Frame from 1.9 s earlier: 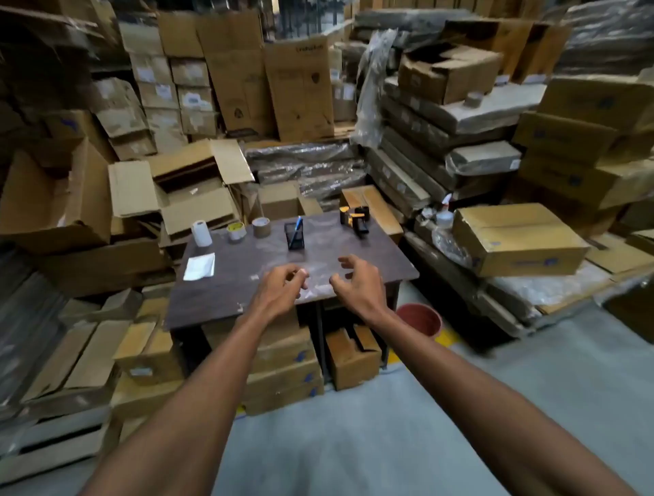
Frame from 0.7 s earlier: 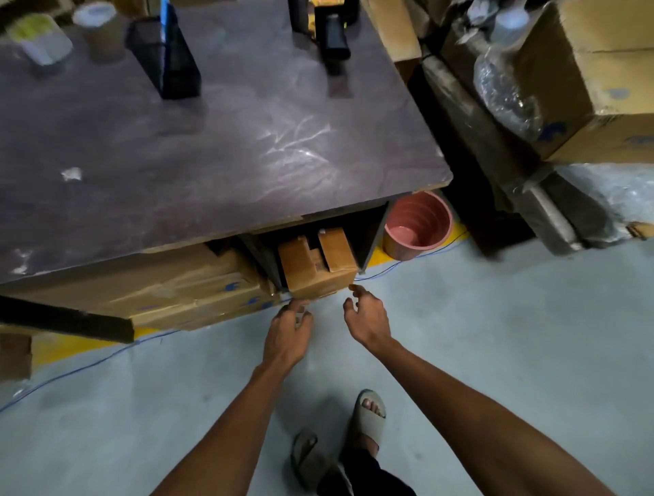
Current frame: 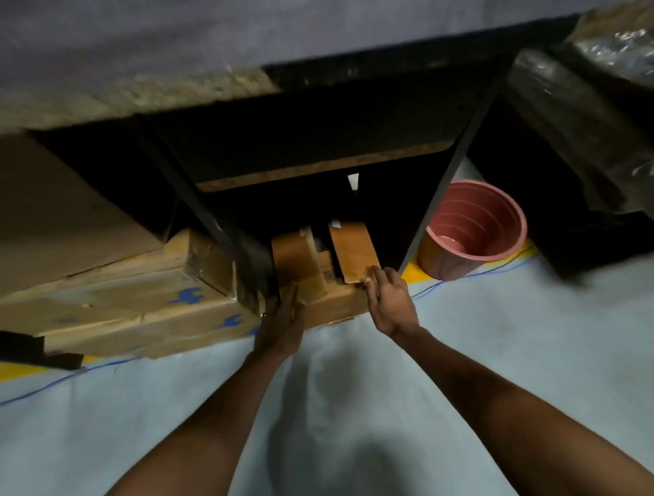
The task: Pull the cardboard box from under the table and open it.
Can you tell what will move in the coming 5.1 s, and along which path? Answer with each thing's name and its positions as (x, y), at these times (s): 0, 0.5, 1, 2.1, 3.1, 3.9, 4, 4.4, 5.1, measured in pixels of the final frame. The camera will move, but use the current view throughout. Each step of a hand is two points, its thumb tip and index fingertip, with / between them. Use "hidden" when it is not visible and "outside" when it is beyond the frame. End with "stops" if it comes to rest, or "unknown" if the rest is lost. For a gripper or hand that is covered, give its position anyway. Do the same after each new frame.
small brown cardboard box: (325, 274) (330, 282) (334, 288) (339, 320) (364, 391) (361, 411) (360, 413) (353, 408) (366, 394)
left hand: (305, 300)/(294, 280) (308, 298)/(301, 282) (312, 295)/(302, 279) (330, 347)/(291, 324) (375, 425)/(310, 390) (334, 430)/(319, 389) (332, 431)/(313, 383) (300, 424)/(284, 379) (322, 402)/(305, 369)
right hand: (370, 281)/(374, 272) (375, 272)/(369, 260) (365, 278)/(368, 260) (358, 352)/(381, 308) (373, 411)/(403, 358) (366, 411)/(362, 369) (363, 413)/(360, 371) (386, 406)/(379, 366) (438, 400)/(439, 362)

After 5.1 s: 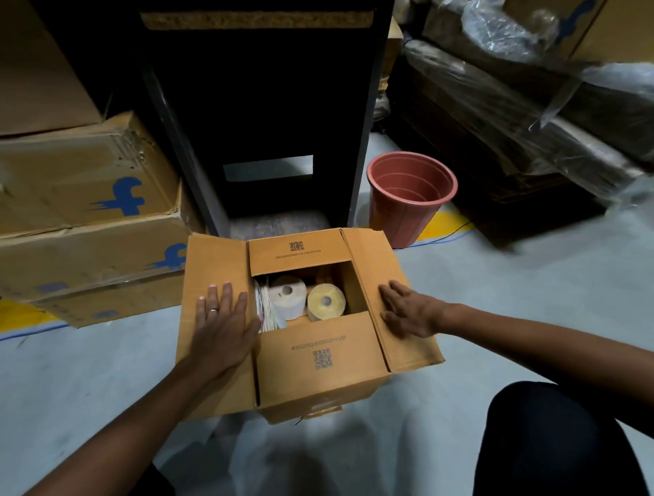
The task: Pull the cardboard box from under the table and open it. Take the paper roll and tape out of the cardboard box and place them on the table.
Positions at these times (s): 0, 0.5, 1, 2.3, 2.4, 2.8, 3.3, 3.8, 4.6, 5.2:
small brown cardboard box: (311, 322) (307, 320) (306, 335) (308, 340) (309, 329) (306, 315) (303, 315) (309, 327) (315, 328) (315, 328)
left hand: (260, 312)/(244, 288) (274, 315)/(271, 339) (307, 429)/(304, 378) (295, 337)/(290, 298) (285, 322)/(289, 277) (289, 281)/(279, 228) (273, 259)/(267, 226) (274, 266)/(271, 231) (297, 305)/(288, 265) (293, 315)/(285, 277)
right hand: (383, 314)/(384, 284) (369, 287)/(370, 288) (355, 322)/(365, 293) (329, 322)/(312, 279) (329, 315)/(311, 269) (313, 273)/(310, 226) (309, 255)/(306, 221) (314, 256)/(308, 225) (318, 327)/(312, 283) (324, 321)/(319, 278)

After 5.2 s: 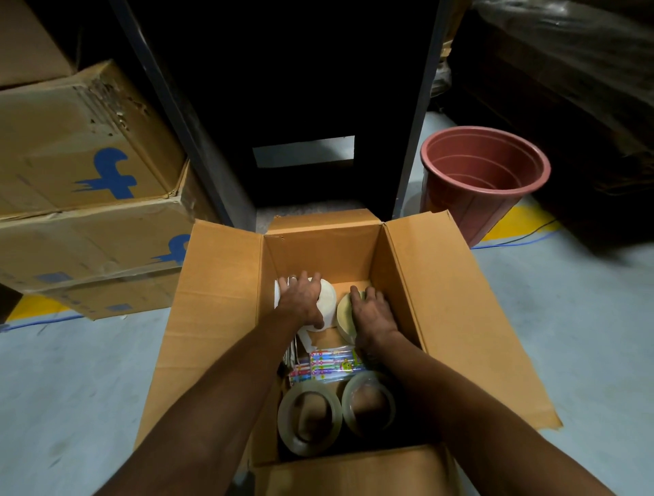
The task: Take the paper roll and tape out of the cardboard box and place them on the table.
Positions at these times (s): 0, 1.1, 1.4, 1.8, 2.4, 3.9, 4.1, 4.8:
white paper roll: (319, 303) (310, 260) (256, 109) hidden hidden hidden hidden hidden
yellow-ended paper roll: (350, 316) (362, 286) (395, 217) hidden hidden hidden hidden outside
left hand: (322, 329)/(316, 281) (328, 307)/(304, 246) (317, 260)/(270, 183) unknown
right hand: (361, 340)/(357, 285) (349, 332)/(383, 268) (359, 323)/(415, 207) unknown

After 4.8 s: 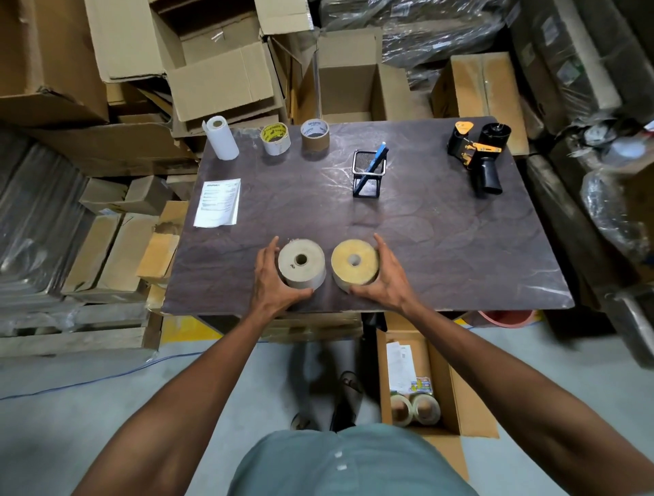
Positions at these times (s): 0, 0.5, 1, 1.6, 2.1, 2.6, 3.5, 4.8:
clear tape roll with plain core: (400, 410) (400, 410) (400, 410) (400, 410) (400, 410) (404, 421) (398, 411) (424, 403)
clear tape roll with printed core: (426, 409) (426, 409) (426, 409) (426, 409) (426, 409) (425, 418) (419, 411) (451, 386)
left hand: (311, 293)/(275, 242) (309, 335)/(302, 315) (369, 427)/(373, 413) (473, 484)/(466, 468) (443, 454)/(436, 440) (421, 425)/(408, 402) (400, 412)/(401, 403) (433, 410)/(424, 394)
right hand: (347, 293)/(377, 238) (363, 322)/(386, 299) (427, 421)/(427, 415) (512, 467)/(504, 459) (459, 446)/(457, 432) (427, 419)/(430, 401) (425, 412)/(422, 402) (470, 396)/(463, 373)

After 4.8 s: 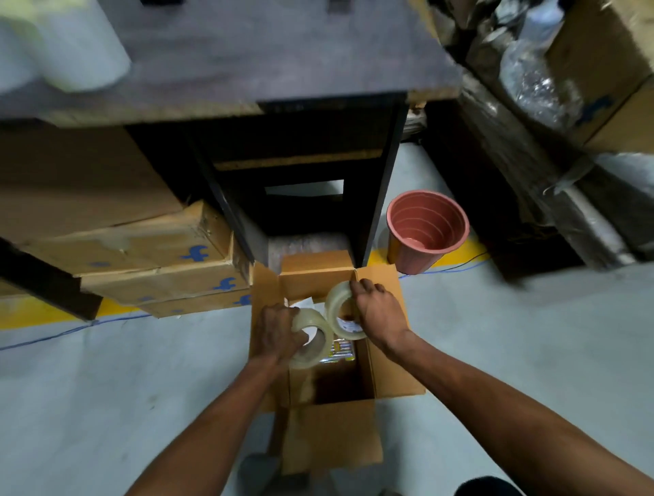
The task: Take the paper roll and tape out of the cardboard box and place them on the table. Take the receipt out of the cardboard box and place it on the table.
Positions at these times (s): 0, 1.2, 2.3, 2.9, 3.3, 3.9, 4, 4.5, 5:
clear tape roll with plain core: (308, 339) (143, 10) (185, 2) outside outside outside outside outside hidden
clear tape roll with printed core: (347, 310) outside outside outside outside outside outside outside hidden
left hand: (308, 338)/(299, 319) outside outside/(151, 11) outside/(153, 13) (163, 28)/(173, 63) (235, 193)/(246, 213) (250, 231)/(263, 250) (312, 325)/(310, 339) (315, 346)/(298, 331)
right hand: (367, 312)/(356, 280) outside outside/(342, 6) outside/(354, 3) outside/(340, 34) (368, 171)/(350, 200) (376, 211)/(358, 249) (348, 316)/(347, 345) (339, 334)/(338, 344)

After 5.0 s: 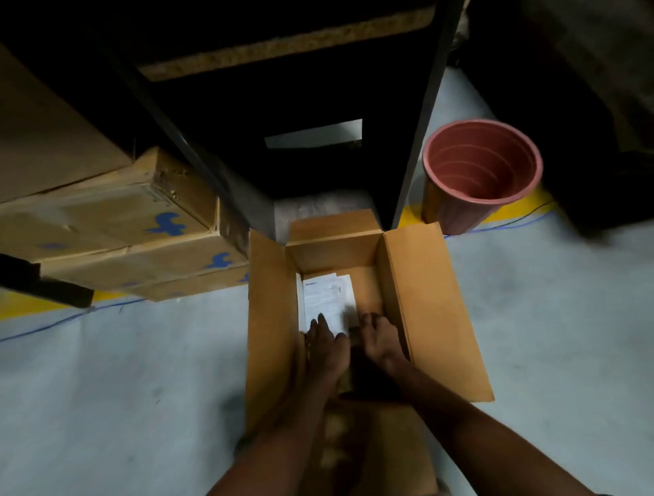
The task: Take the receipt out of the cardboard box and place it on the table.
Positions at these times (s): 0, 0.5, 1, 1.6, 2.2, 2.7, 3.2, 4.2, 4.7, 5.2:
stack of white receipts: (327, 303) (327, 303) (328, 303) (330, 301) (332, 303) (328, 303) (327, 302) (336, 287) (338, 290) (345, 301)
left hand: (339, 334)/(317, 314) (353, 307)/(315, 285) (339, 320)/(303, 288) (339, 329)/(328, 310) (337, 318)/(323, 298) (329, 318)/(329, 311) (325, 320)/(321, 308) (333, 300)/(320, 288) (330, 291)/(323, 284) (320, 310)/(325, 312)
right hand: (368, 318)/(366, 328) (349, 301)/(354, 305) (364, 288)/(366, 296) (362, 280)/(361, 295) (362, 277)/(352, 297) (339, 285)/(340, 299) (333, 308)/(334, 298) (345, 297)/(347, 288) (350, 291)/(350, 286) (380, 297)/(362, 288)

